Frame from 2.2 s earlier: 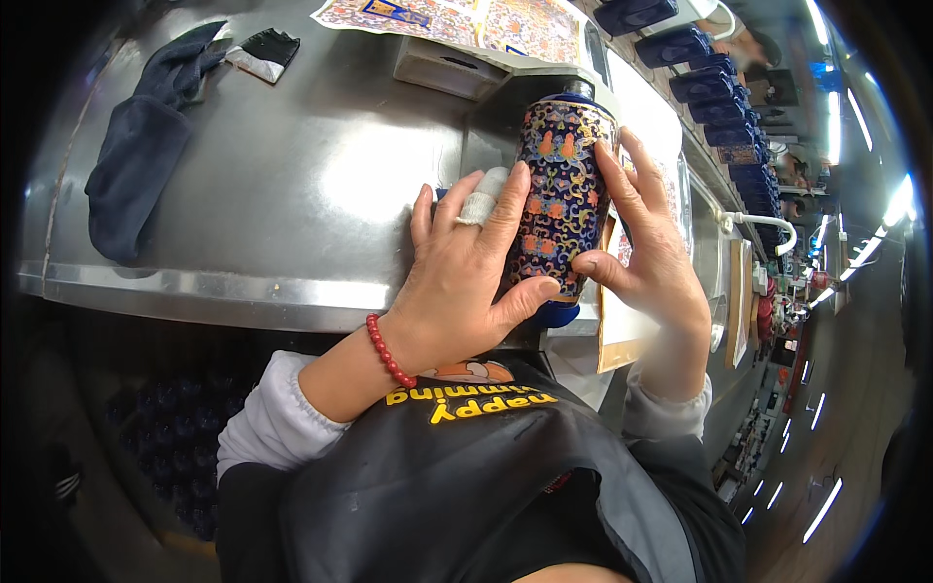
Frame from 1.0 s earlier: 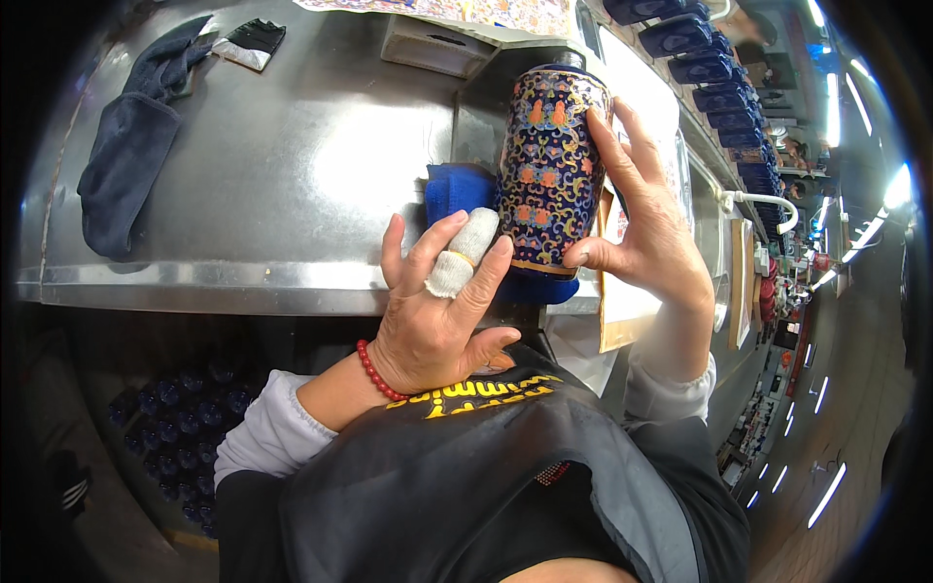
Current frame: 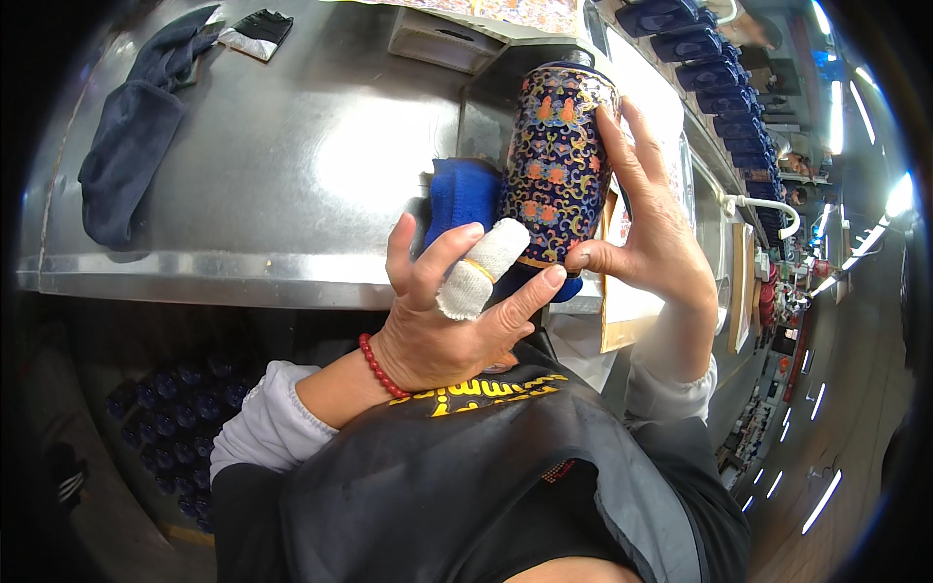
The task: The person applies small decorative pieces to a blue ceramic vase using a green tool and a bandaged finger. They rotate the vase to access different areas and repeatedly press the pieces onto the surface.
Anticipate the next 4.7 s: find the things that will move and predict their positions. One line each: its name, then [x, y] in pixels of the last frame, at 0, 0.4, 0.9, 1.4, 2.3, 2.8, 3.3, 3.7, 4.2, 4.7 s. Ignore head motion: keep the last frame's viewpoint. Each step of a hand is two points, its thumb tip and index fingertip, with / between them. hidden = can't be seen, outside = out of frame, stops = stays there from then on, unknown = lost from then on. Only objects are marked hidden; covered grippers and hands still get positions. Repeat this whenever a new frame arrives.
green scraper tool: hidden hidden hidden hidden hidden [638, 129] [632, 119] [603, 82] [556, 33] hidden
left hand: [521, 322]/[545, 279] [522, 321]/[539, 272] [525, 319]/[535, 262] [555, 331]/[562, 248] [595, 268]/[563, 154] [581, 223]/[551, 123] [576, 224]/[549, 121] [572, 222]/[552, 120] [573, 228]/[526, 116] [521, 281]/[508, 156]
right hand: [555, 273]/[595, 112] [555, 275]/[596, 112] [555, 275]/[596, 111] [553, 273]/[592, 115] [578, 210]/[598, 105] [574, 201]/[582, 97] [567, 191]/[577, 90] [581, 167]/[595, 69] [581, 54]/[586, 41] [651, 125]/[642, 76]

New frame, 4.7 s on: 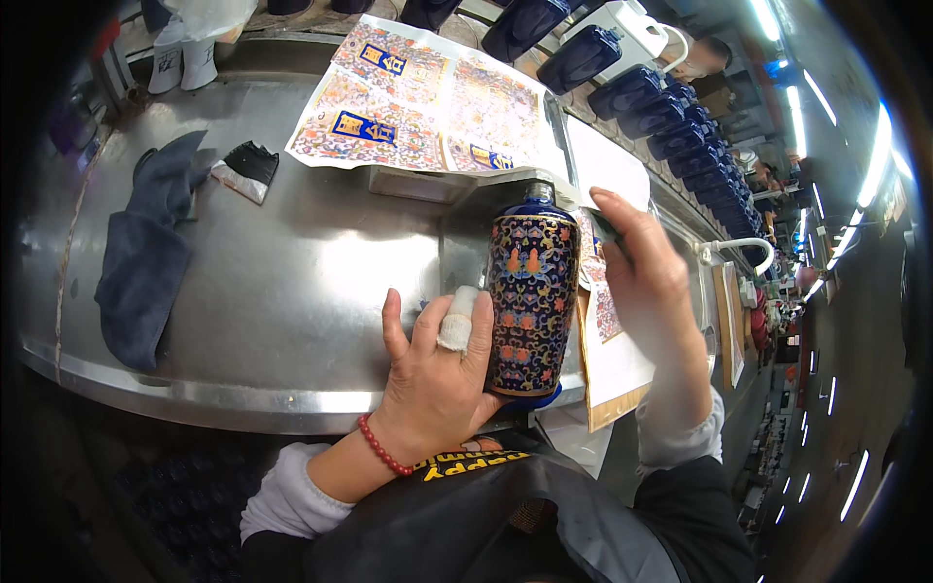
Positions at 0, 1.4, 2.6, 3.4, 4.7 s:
green scraper tool: hidden hidden [589, 273] [588, 283] [567, 246]
left hand: [507, 394]/[486, 295] [532, 305]/[523, 226] [534, 359]/[516, 264] unknown
right hand: [610, 246]/[599, 204] [581, 280]/[549, 227] [582, 297]/[550, 246] [581, 310]/[541, 266] [567, 258]/[560, 219]

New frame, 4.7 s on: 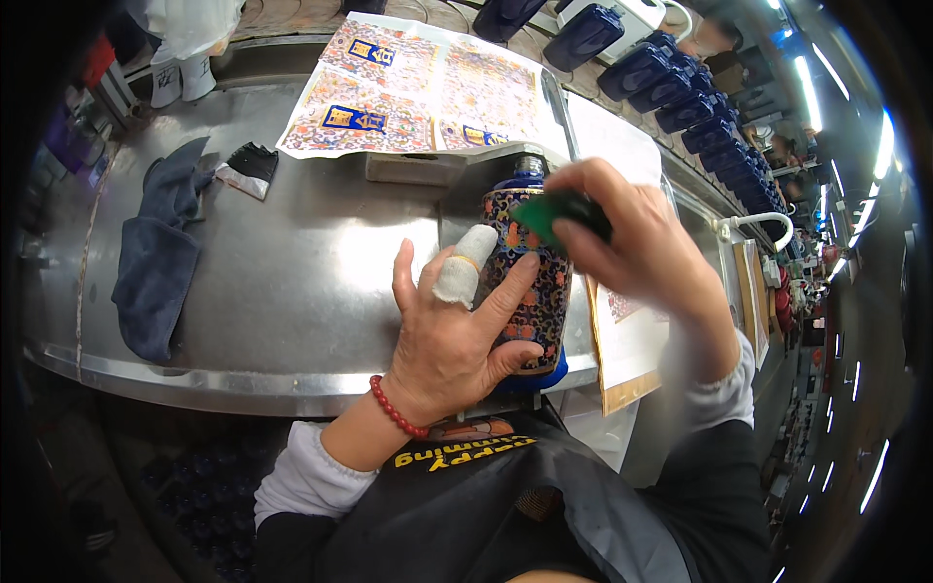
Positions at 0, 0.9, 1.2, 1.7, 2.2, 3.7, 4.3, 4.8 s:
green scraper tool: [558, 217] [576, 261] [581, 274] [578, 272] hidden [579, 328] [595, 309] [569, 284]
left hand: [548, 356]/[527, 258] [520, 372]/[497, 270] [524, 372]/[501, 272] [531, 374]/[513, 276] [539, 374]/[514, 278] [502, 336]/[501, 315] [507, 343]/[508, 319] [499, 338]/[499, 312]
right hand: [559, 230]/[548, 190] [588, 288]/[555, 257] [571, 304]/[537, 266] [565, 303]/[535, 262] [588, 274]/[575, 231] [586, 329]/[581, 286] [600, 310]/[596, 267] [570, 285]/[543, 249]

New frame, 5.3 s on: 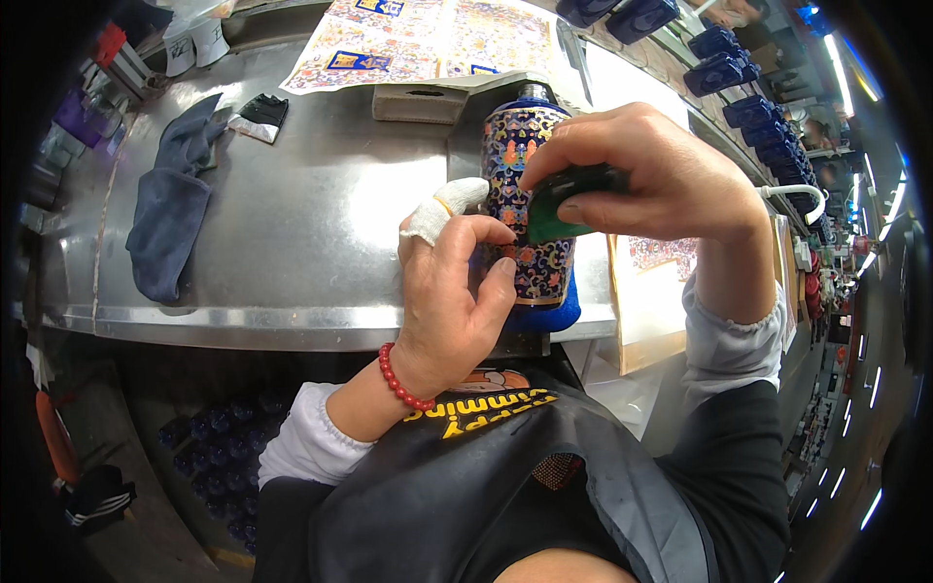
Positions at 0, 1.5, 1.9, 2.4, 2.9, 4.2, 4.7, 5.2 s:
green scraper tool: [569, 203] [577, 206] [586, 204] [597, 236] [596, 259] hidden [589, 253] [589, 259]
left hand: [500, 271]/[500, 240] [496, 286]/[507, 252] [506, 286]/[509, 248] [503, 261]/[500, 243] [506, 257]/[503, 237] [513, 250]/[480, 212] [503, 241]/[469, 200] [510, 245]/[473, 194]
right hand: [570, 202]/[541, 181] [579, 216]/[547, 183] [586, 212]/[557, 173] [597, 243]/[587, 200] [603, 264]/[594, 222] [580, 276]/[560, 237] [569, 286]/[544, 242] [566, 296]/[540, 243]

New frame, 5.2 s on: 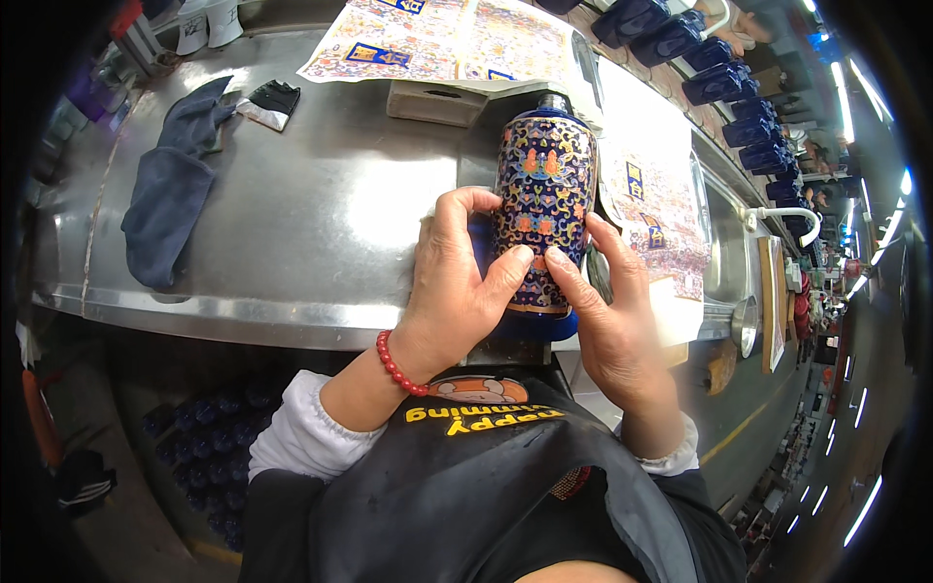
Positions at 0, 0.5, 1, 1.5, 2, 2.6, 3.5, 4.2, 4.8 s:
green scraper tool: [595, 271] [597, 269] [598, 272] [595, 282] [591, 298] [590, 304] [592, 304] [613, 291] [632, 250]
left hand: [519, 253]/[485, 200] [515, 244]/[479, 196] [505, 273]/[475, 199] [536, 284]/[486, 193] [515, 264]/[481, 194] [518, 279]/[479, 195] [526, 290]/[483, 197] [535, 306]/[486, 202] [533, 298]/[485, 199]
right hand: [569, 307]/[549, 253] [581, 301]/[552, 251] [589, 306]/[558, 255] [575, 307]/[550, 265] [573, 320]/[545, 288] [569, 328]/[542, 301] [565, 329]/[543, 293] [604, 301]/[603, 269] [629, 255]/[634, 207]

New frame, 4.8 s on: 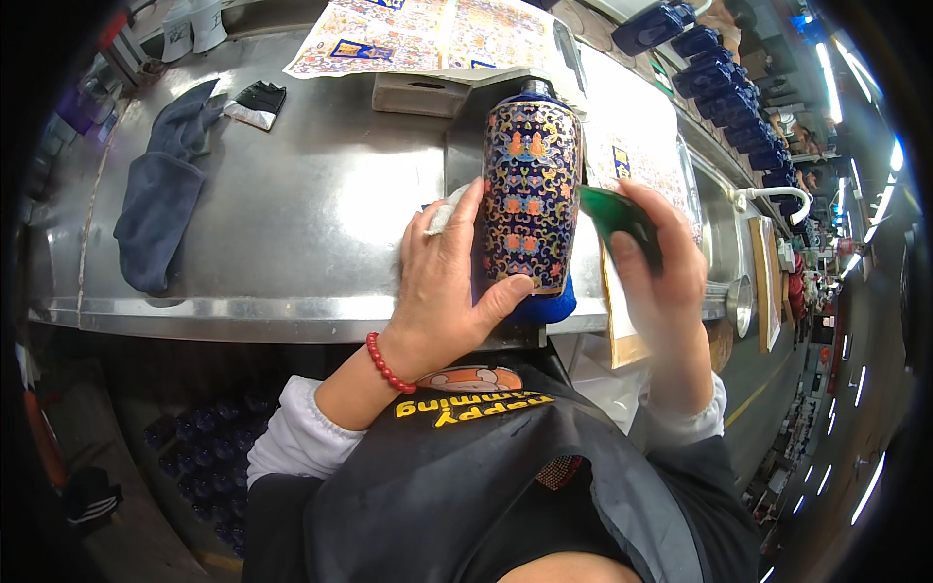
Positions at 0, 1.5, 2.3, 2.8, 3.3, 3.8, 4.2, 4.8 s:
green scraper tool: [621, 226] [590, 266] [583, 265] [594, 262] [589, 278] [588, 269] stops
left hand: [525, 280]/[472, 184] [510, 255]/[473, 179] stops
right hand: [618, 231]/[620, 183] [569, 292]/[535, 259] [563, 291]/[531, 253] [572, 286]/[542, 249] [569, 301]/[536, 269] [572, 293]/[536, 257] [562, 292]/[532, 258] [563, 295]/[532, 256]

